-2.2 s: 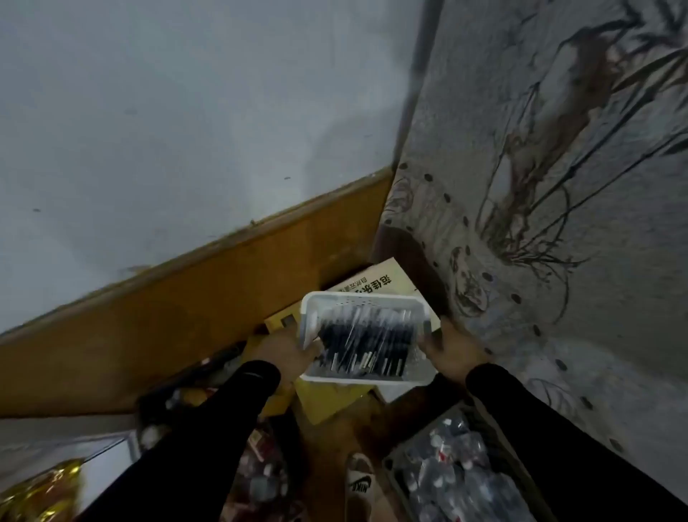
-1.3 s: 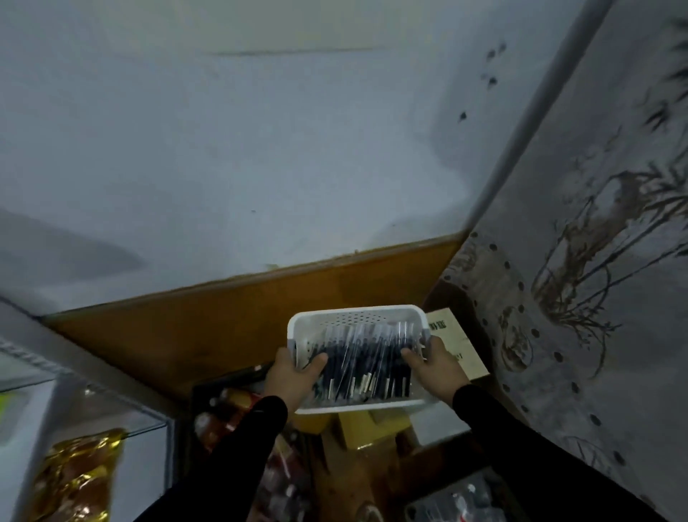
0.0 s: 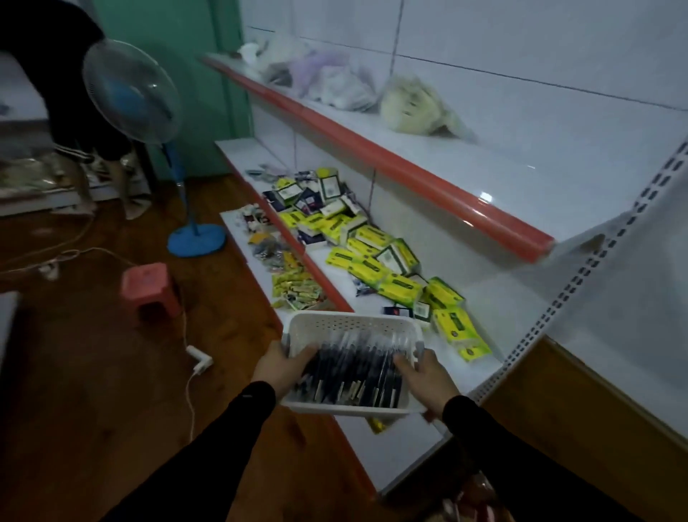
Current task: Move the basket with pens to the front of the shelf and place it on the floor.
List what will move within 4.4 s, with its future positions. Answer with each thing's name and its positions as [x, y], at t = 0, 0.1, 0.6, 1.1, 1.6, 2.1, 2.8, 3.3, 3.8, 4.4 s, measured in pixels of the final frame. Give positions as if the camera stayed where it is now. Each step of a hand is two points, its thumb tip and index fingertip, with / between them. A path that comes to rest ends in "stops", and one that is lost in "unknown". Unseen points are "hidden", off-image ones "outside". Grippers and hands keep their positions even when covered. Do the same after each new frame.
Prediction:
white plastic basket: [351, 364] [321, 349] [213, 278] [126, 237] [48, 214] outside outside outside outside outside
left hand: [316, 340]/[296, 358] [284, 326]/[270, 343] [176, 266]/[168, 288] [85, 237]/[75, 253] [3, 206]/[7, 229] outside outside outside outside outside
right hand: [395, 350]/[418, 344] [356, 329]/[381, 328] [242, 256]/[256, 259] [149, 217]/[163, 223] [72, 200]/[83, 205] outside/[13, 190] outside outside outside outside

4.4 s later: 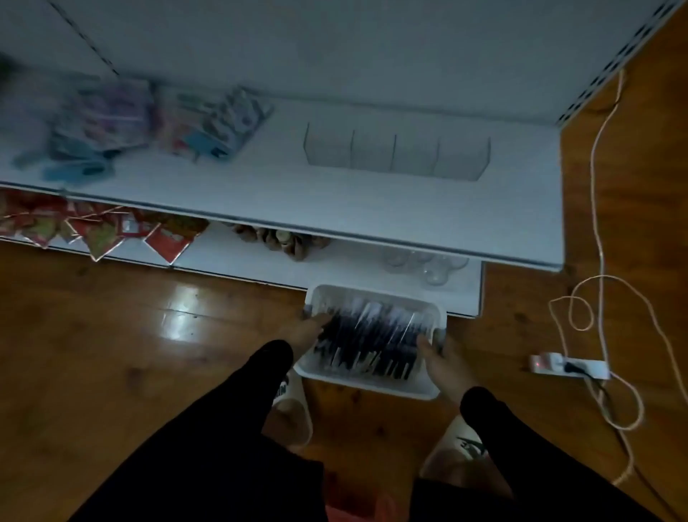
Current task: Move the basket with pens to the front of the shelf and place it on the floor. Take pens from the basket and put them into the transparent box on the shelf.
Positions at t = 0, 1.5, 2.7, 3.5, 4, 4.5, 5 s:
bunch of black pens: hidden hidden [359, 345] [348, 326] [318, 311] [274, 221] [258, 191]
black pen with clear cap: hidden hidden hidden hidden [344, 331] [344, 202] [310, 103]
left hand: [333, 310]/[318, 312] [364, 347]/[349, 332] [365, 351]/[365, 336] [356, 333]/[359, 317] [334, 318]/[341, 305] [290, 214]/[288, 210] [274, 185]/[271, 182]
right hand: [418, 334]/[440, 328] [377, 342]/[381, 344] [364, 337]/[361, 340] [355, 321]/[353, 323] [338, 306]/[335, 306] [349, 177]/[353, 171] [317, 81]/[318, 78]

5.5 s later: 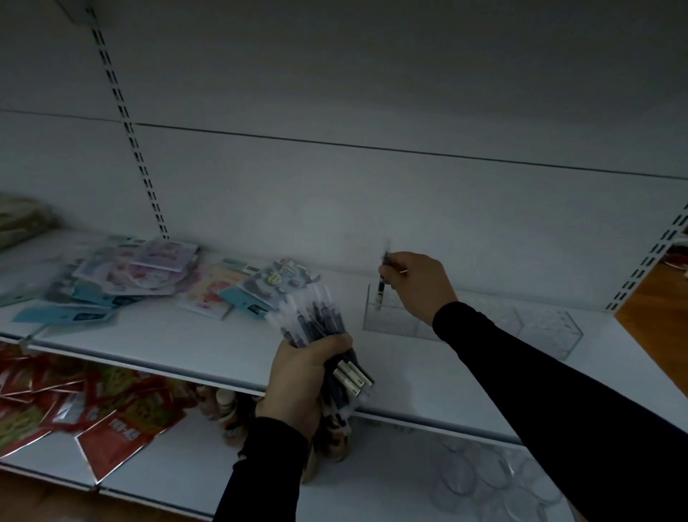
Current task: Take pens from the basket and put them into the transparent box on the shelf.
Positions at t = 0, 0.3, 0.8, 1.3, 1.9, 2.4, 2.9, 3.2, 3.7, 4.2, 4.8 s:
bunch of black pens: [323, 348] [329, 345] [351, 358] [338, 355] [331, 350] [329, 350] [335, 353] [349, 362] [331, 352] [330, 347] [335, 349]
black pen with clear cap: hidden hidden hidden [413, 282] [403, 250] [393, 276] stops
black pen with clear cap: hidden hidden hidden hidden hidden hidden hidden hidden [417, 291] [417, 254] [404, 280]
left hand: [349, 340]/[345, 343] [354, 341]/[350, 343] [376, 351]/[380, 329] [359, 340]/[353, 339] [355, 337]/[352, 343] [355, 337]/[352, 343] [357, 338]/[353, 338] [374, 350]/[375, 339] [354, 336]/[346, 332] [353, 332]/[344, 331] [356, 336]/[348, 336]
right hand: [383, 266]/[385, 271] [383, 272]/[390, 262] [367, 326]/[367, 334] [417, 262]/[417, 276] [409, 234]/[407, 247] [398, 259]/[403, 280] [401, 271]/[402, 278] [368, 313]/[371, 328] [423, 256]/[422, 271] [421, 236]/[424, 240] [405, 266]/[410, 269]

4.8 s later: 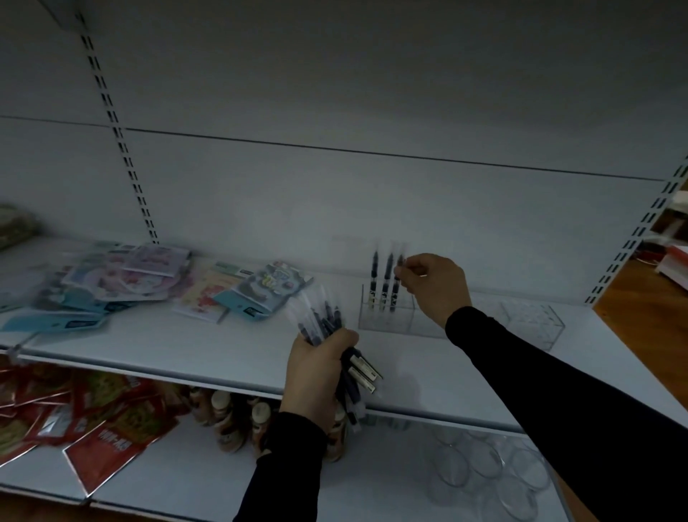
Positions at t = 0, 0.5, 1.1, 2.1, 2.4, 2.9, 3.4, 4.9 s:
bunch of black pens: [333, 348] [356, 357] [348, 355] [343, 348] [342, 347] [352, 354] [364, 358] [329, 347]
black pen with clear cap: hidden hidden [406, 324] [412, 272] [410, 279] stops
black pen with clear cap: hidden hidden hidden hidden hidden hidden [393, 337] [375, 282]
left hand: [354, 334]/[346, 335] [375, 343]/[376, 342] [369, 340]/[365, 342] [363, 334]/[357, 335] [359, 336]/[355, 337] [376, 342]/[374, 339] [385, 344]/[390, 336] [347, 332]/[348, 324]
right hand: [397, 266]/[403, 268] [386, 308]/[383, 326] [414, 284]/[408, 290] [420, 246]/[417, 255] [418, 257]/[413, 265] [396, 290]/[397, 313] [389, 312]/[387, 327] [384, 261]/[388, 288]

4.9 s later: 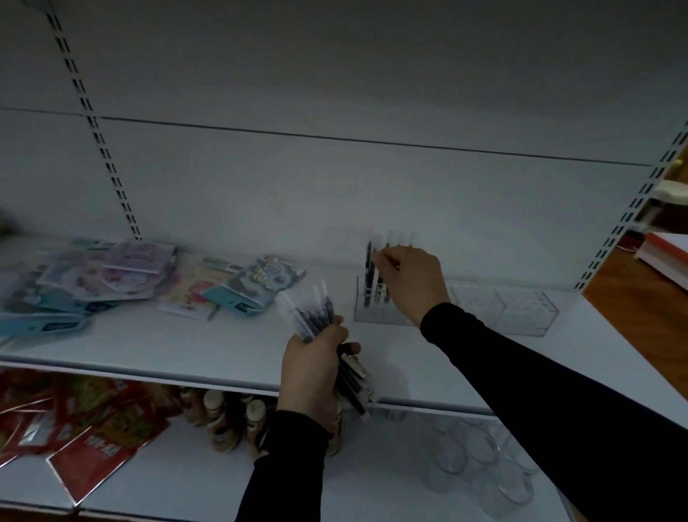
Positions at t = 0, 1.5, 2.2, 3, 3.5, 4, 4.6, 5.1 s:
bunch of black pens: [326, 341] [322, 348] [342, 350] [343, 348] [337, 347] [341, 348] [363, 360] [348, 356]
black pen with clear cap: hidden [388, 260] [382, 273] stops
black pen with clear cap: hidden hidden hidden [413, 283] [405, 252] [394, 274] stops
left hand: [344, 325]/[345, 317] [337, 325]/[340, 326] [363, 331]/[361, 328] [360, 326]/[361, 325] [350, 323]/[350, 323] [357, 328]/[358, 324] [384, 337]/[393, 326] [360, 331]/[368, 326]
right hand: [379, 252]/[383, 279] [394, 235]/[396, 260] [388, 277]/[394, 297] [418, 246]/[418, 256] [414, 229]/[412, 238] [399, 256]/[402, 263] [381, 314]/[380, 324] [440, 229]/[444, 238]

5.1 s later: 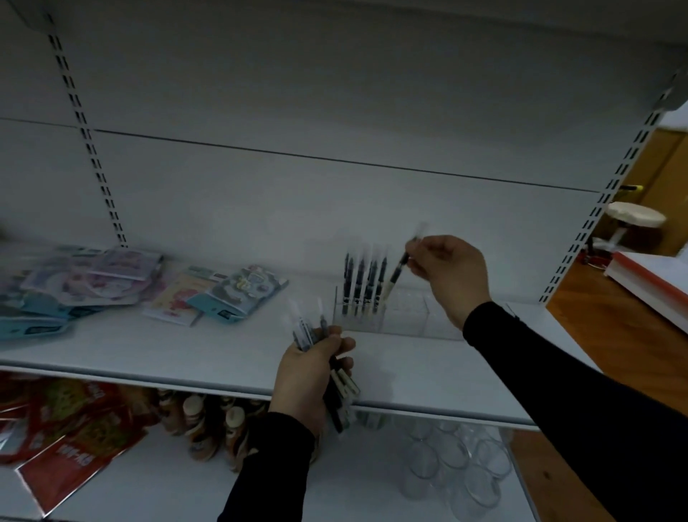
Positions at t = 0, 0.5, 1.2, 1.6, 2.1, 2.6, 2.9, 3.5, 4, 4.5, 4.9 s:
bunch of black pens: [323, 360] [322, 357] [328, 361] [331, 364] [300, 359] [302, 359] [305, 361] [343, 369] [310, 365] [305, 361] [314, 362]
black pen with clear cap: [402, 264] [383, 277] [380, 283] [380, 283] [380, 283] hidden hidden hidden hidden hidden hidden
black pen with clear cap: hidden hidden hidden [353, 333] [367, 263] [349, 285] stops
black pen with clear cap: hidden hidden hidden hidden hidden hidden hidden [353, 344] [383, 271] [361, 281] [358, 285]
left hand: [335, 336]/[342, 331] [336, 335]/[340, 331] [346, 337]/[353, 334] [352, 342]/[359, 335] [316, 333]/[318, 333] [318, 336]/[319, 334] [323, 336]/[323, 340] [369, 358]/[380, 348] [324, 343]/[333, 336] [321, 335]/[329, 333] [332, 348]/[341, 342]
right hand: [409, 243]/[412, 252] [388, 253]/[392, 259] [363, 299]/[363, 312] [353, 313]/[357, 331] [378, 236]/[374, 250] [355, 262]/[356, 281] [357, 267]/[357, 284] [352, 322]/[350, 337] [401, 247]/[395, 253] [371, 257]/[368, 263] [370, 274]/[368, 286]

